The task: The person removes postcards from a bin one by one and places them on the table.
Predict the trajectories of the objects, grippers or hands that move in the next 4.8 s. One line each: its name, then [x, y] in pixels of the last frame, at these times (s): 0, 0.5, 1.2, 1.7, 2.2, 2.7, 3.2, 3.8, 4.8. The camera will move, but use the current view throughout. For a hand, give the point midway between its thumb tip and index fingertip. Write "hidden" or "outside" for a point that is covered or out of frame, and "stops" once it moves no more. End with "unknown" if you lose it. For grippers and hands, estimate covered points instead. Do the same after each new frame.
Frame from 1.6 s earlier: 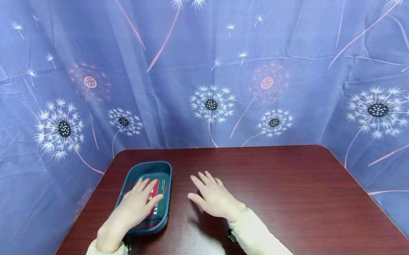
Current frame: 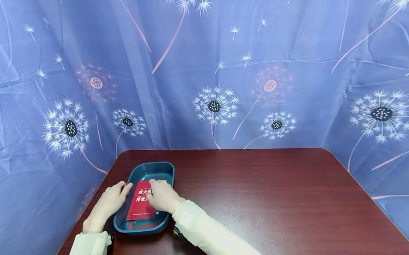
red postcard with white text 减少依赖 降低期待: [142, 200] [143, 199] [143, 199] [140, 200] [144, 195] [147, 194] [151, 191] [165, 183] [196, 185]
right hand: [150, 190] [154, 192] [152, 191] [151, 188] [154, 184] [154, 185] [158, 183] [173, 177] [204, 181]

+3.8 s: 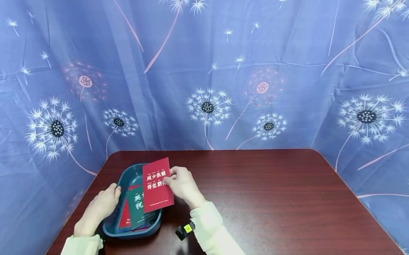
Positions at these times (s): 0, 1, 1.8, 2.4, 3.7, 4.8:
red postcard with white text 减少依赖 降低期待: [157, 185] [189, 187] [179, 195] stops
right hand: [166, 179] [197, 182] [187, 190] [191, 194] [166, 189] [141, 195]

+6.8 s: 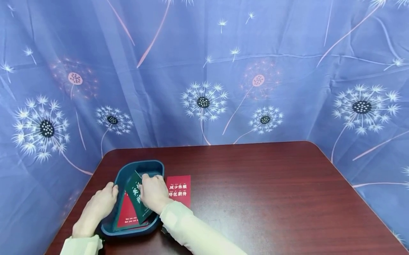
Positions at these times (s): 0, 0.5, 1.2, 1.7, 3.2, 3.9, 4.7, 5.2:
green postcard with white text 美好祝愿: [138, 196] [137, 191] [154, 179] [183, 178] [180, 194] [183, 198] stops
right hand: [143, 184] [143, 178] [166, 168] [196, 167] [194, 181] [200, 178] [166, 186] [140, 199]

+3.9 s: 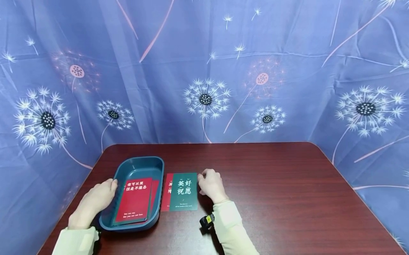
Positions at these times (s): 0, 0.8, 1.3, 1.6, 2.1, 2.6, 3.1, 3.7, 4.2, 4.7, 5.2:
red postcard with white text 你可以哭 但是不能怂: [134, 200] [134, 200] [134, 200] [134, 200] [132, 201] [133, 200] [131, 201] [132, 193] [136, 191] [140, 185] [152, 177]
right hand: [201, 175] [166, 182] [139, 195] [140, 195] [134, 194] [134, 194] [134, 187] [137, 184] [142, 182] [149, 179] [165, 175]

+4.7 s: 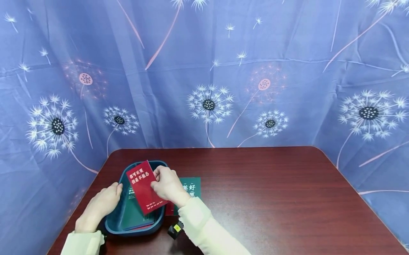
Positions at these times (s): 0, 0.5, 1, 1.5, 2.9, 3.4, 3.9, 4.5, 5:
red postcard with white text 你可以哭 但是不能怂: [147, 188] [159, 180] [185, 180] [198, 188] [196, 195] stops
right hand: [154, 182] [169, 178] [193, 176] [209, 185] [207, 193] [207, 192] [207, 194] [176, 181] [151, 195]

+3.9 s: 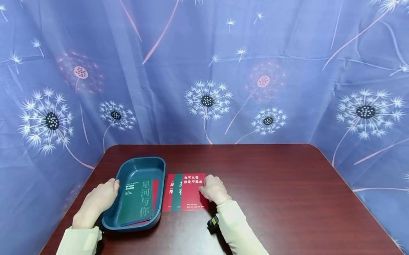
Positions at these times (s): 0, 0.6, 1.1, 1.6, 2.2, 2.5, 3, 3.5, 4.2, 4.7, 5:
green postcard with text 星河与你: [137, 200] [137, 200] [137, 200] [136, 202] [134, 202] [133, 201] [134, 199] [137, 196] [138, 193] [149, 184] [166, 181]
right hand: [205, 191] [173, 178] [148, 191] [142, 194] [141, 194] [142, 192] [142, 192] [142, 186] [143, 181] [159, 175] [176, 173]

